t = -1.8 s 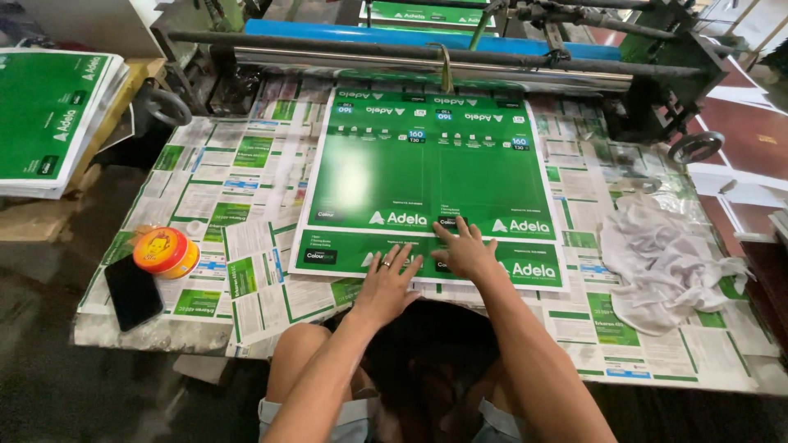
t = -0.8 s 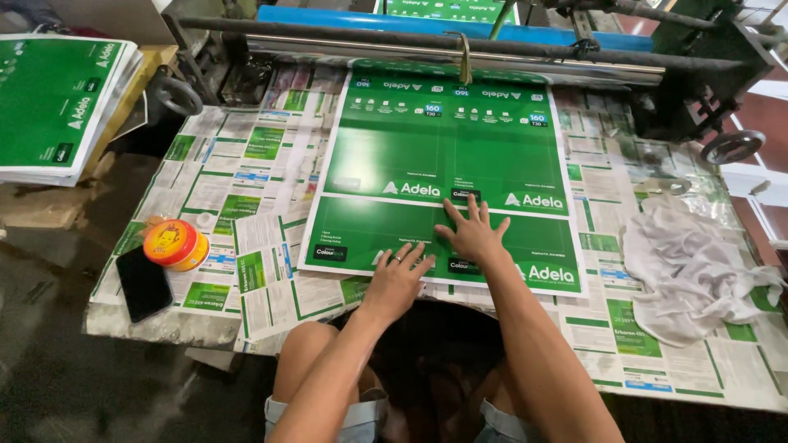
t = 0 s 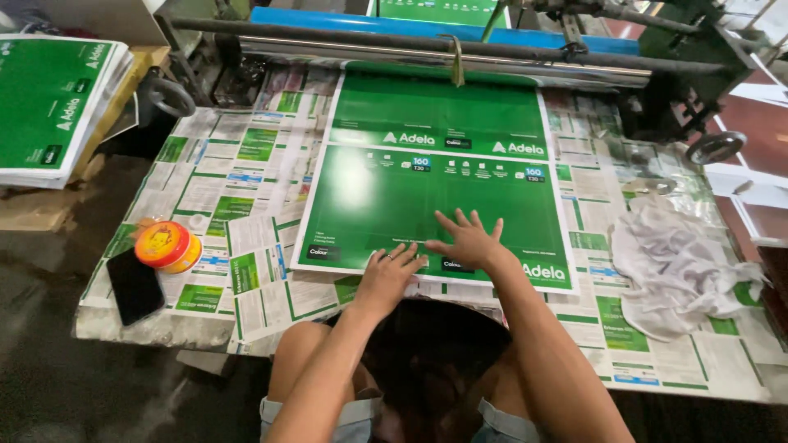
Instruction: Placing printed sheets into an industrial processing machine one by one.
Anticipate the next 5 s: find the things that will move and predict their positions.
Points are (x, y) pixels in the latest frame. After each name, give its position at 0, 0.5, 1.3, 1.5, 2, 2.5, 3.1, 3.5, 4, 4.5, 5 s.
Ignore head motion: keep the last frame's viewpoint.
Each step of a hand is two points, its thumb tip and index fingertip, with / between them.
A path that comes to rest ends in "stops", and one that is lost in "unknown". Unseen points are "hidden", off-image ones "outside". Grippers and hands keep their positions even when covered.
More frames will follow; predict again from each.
green Adela printed sheet: (436, 209) (464, 167) (444, 150) (440, 144) (440, 135) (440, 123) (450, 99) (450, 99) (450, 99) hidden hidden
green Adela printed sheet: hidden (436, 245) (436, 245) (436, 245) (436, 245) (436, 245) (436, 245) (439, 191) (443, 170) (439, 160) (442, 140)
left hand: (412, 280)/(425, 259) (430, 294)/(437, 271) (415, 286)/(427, 268) (415, 285)/(427, 267) (415, 281)/(427, 264) (415, 281)/(427, 263) (421, 282)/(429, 259) (420, 265)/(421, 251) (430, 295)/(432, 273) (429, 288)/(427, 272) (422, 289)/(427, 273)
right hand: (427, 247)/(438, 213) (478, 215)/(465, 199) (437, 255)/(443, 219) (436, 248)/(444, 214) (434, 240)/(444, 208) (434, 227)/(443, 198) (438, 216)/(449, 191) (452, 278)/(434, 240) (465, 264)/(455, 237) (446, 276)/(446, 237) (442, 258)/(445, 214)

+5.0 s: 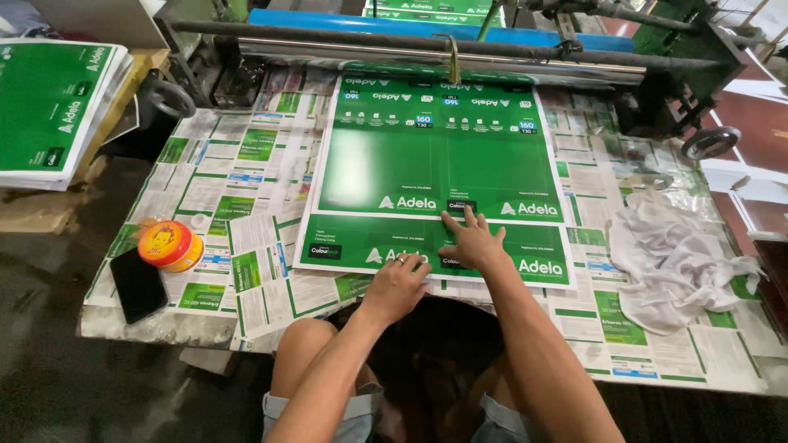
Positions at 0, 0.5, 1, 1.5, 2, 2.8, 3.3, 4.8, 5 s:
green Adela printed sheet: (438, 138) (437, 132) (433, 121) (448, 97) (448, 97) (448, 97) hidden hidden hidden
green Adela printed sheet: (433, 250) (433, 250) (433, 250) (433, 250) (450, 195) (450, 163) (447, 149) (439, 115) (446, 99)
left hand: (421, 287)/(426, 270) (419, 286)/(426, 268) (421, 284)/(426, 268) (417, 284)/(421, 253) (426, 268)/(427, 252) (430, 299)/(439, 272) (429, 299)/(439, 271) (420, 286)/(421, 255) (417, 284)/(422, 256)
right hand: (440, 256)/(444, 212) (429, 243)/(441, 209) (429, 227)/(440, 197) (431, 206)/(444, 180) (458, 288)/(448, 243) (454, 263)/(452, 229) (446, 269)/(444, 229) (434, 208)/(445, 182) (431, 221)/(444, 193)

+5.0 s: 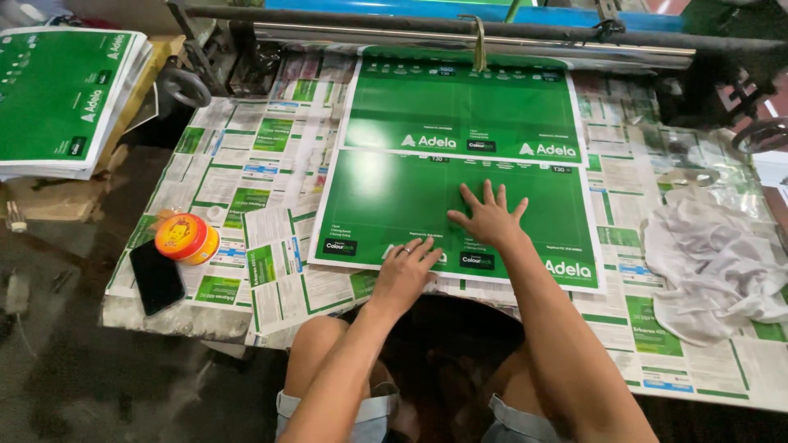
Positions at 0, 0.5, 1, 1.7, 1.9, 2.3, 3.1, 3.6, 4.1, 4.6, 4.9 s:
green Adela printed sheet: (458, 214) (462, 165) (464, 159) (468, 135) (470, 130) (471, 126) (480, 89) (480, 89) (480, 89) hidden hidden
green Adela printed sheet: hidden (461, 248) (461, 248) (461, 248) (461, 248) (461, 248) (461, 248) (475, 189) (473, 166) (472, 149) (472, 142)
left hand: (433, 279)/(438, 250) (443, 269)/(454, 254) (434, 281)/(442, 262) (435, 280)/(444, 261) (433, 278)/(444, 261) (433, 278)/(443, 260) (435, 275)/(444, 250) (433, 264)/(442, 248) (441, 283)/(453, 262) stops
right hand: (449, 215)/(464, 186) (485, 220)/(464, 207) (476, 256)/(467, 218) (459, 246)/(460, 208) (457, 243)/(462, 204) (452, 236)/(462, 201) (452, 199)/(464, 171) (474, 278)/(465, 227) (481, 257)/(474, 222) (462, 263)/(464, 227) (462, 258)/(466, 218)

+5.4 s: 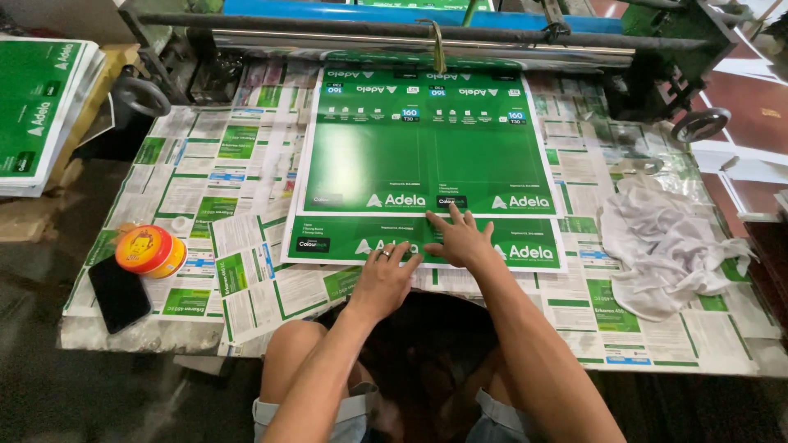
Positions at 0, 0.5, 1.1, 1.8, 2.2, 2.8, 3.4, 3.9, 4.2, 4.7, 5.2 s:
green Adela printed sheet: (426, 133) (426, 116) (419, 108) (428, 82) (428, 82) hidden hidden hidden hidden hidden hidden
green Adela printed sheet: (424, 244) (424, 244) (424, 244) (425, 185) (429, 156) (430, 151) (423, 139) (425, 129) (425, 115) (422, 100) (429, 73)
green Adela printed sheet: hidden hidden hidden hidden (426, 242) (426, 242) (426, 242) (426, 242) (426, 242) (426, 242) (425, 191)
right hand: (425, 249)/(429, 212) (422, 228)/(429, 194) (418, 200)/(428, 172) (434, 284)/(423, 234) (455, 217)/(441, 211) (434, 255)/(428, 222) (420, 258)/(424, 221) (429, 248)/(430, 214) (424, 226)/(429, 200) (417, 204)/(426, 176) (426, 258)/(430, 221)

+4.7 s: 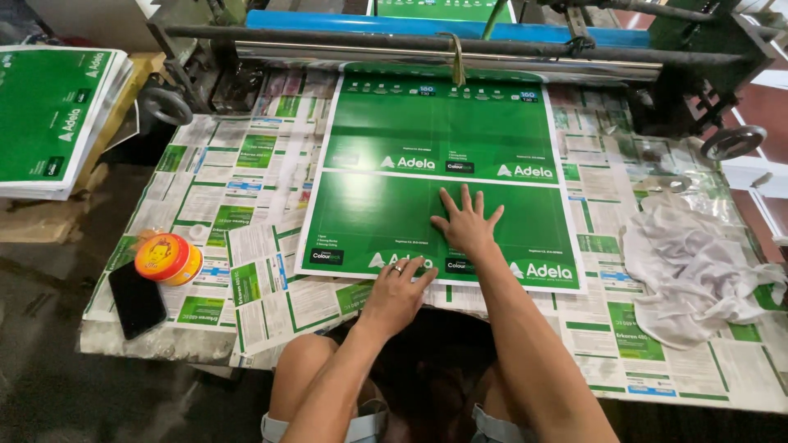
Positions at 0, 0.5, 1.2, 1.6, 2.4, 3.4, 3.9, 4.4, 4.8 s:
green Adela printed sheet: (442, 119) (452, 98) (452, 98) (452, 98) hidden hidden hidden hidden hidden
green Adela printed sheet: (440, 228) (439, 206) (445, 164) (447, 173) (446, 169) (443, 144) (446, 127) (451, 121) (454, 109)
left hand: (417, 292)/(433, 270) (418, 290)/(421, 261) (431, 298)/(440, 280) (426, 301)/(433, 281) (268, 307)/(258, 268) (418, 290)/(421, 277) (415, 292)/(422, 267) stops
right hand: (432, 218)/(443, 190) (440, 274)/(445, 236) (468, 238)/(458, 226) (463, 271)/(453, 251) (446, 289)/(447, 248) (445, 260)/(446, 221) (443, 228)/(450, 202) (442, 220)/(454, 191) (435, 263)/(446, 224)

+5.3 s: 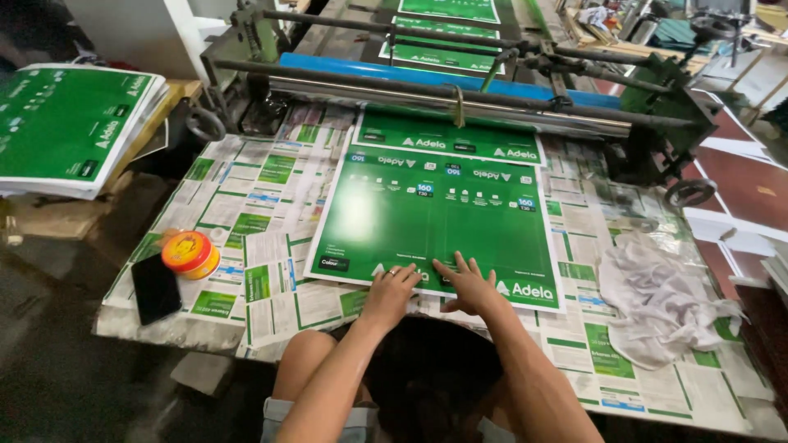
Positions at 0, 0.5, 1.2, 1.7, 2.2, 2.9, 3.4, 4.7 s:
green Adela printed sheet: (440, 219) (428, 227) (430, 201) (439, 186) (434, 175) (433, 156) (440, 147) hidden
green Adela printed sheet: hidden hidden (430, 256) (430, 256) (430, 256) (430, 256) (430, 256) (434, 192)
left hand: (410, 293)/(418, 278) (411, 308)/(415, 289) (399, 275)/(412, 263) (416, 298)/(422, 276) (412, 300)/(419, 277) (407, 296)/(416, 272) (414, 294)/(421, 271) (422, 277)/(426, 265)
right hand: (446, 315)/(434, 262) (442, 321)/(429, 272) (449, 287)/(436, 265) (446, 277)/(442, 247) (425, 270)/(433, 244) (427, 239)/(435, 217) (422, 260)/(436, 229) (453, 271)/(442, 263)

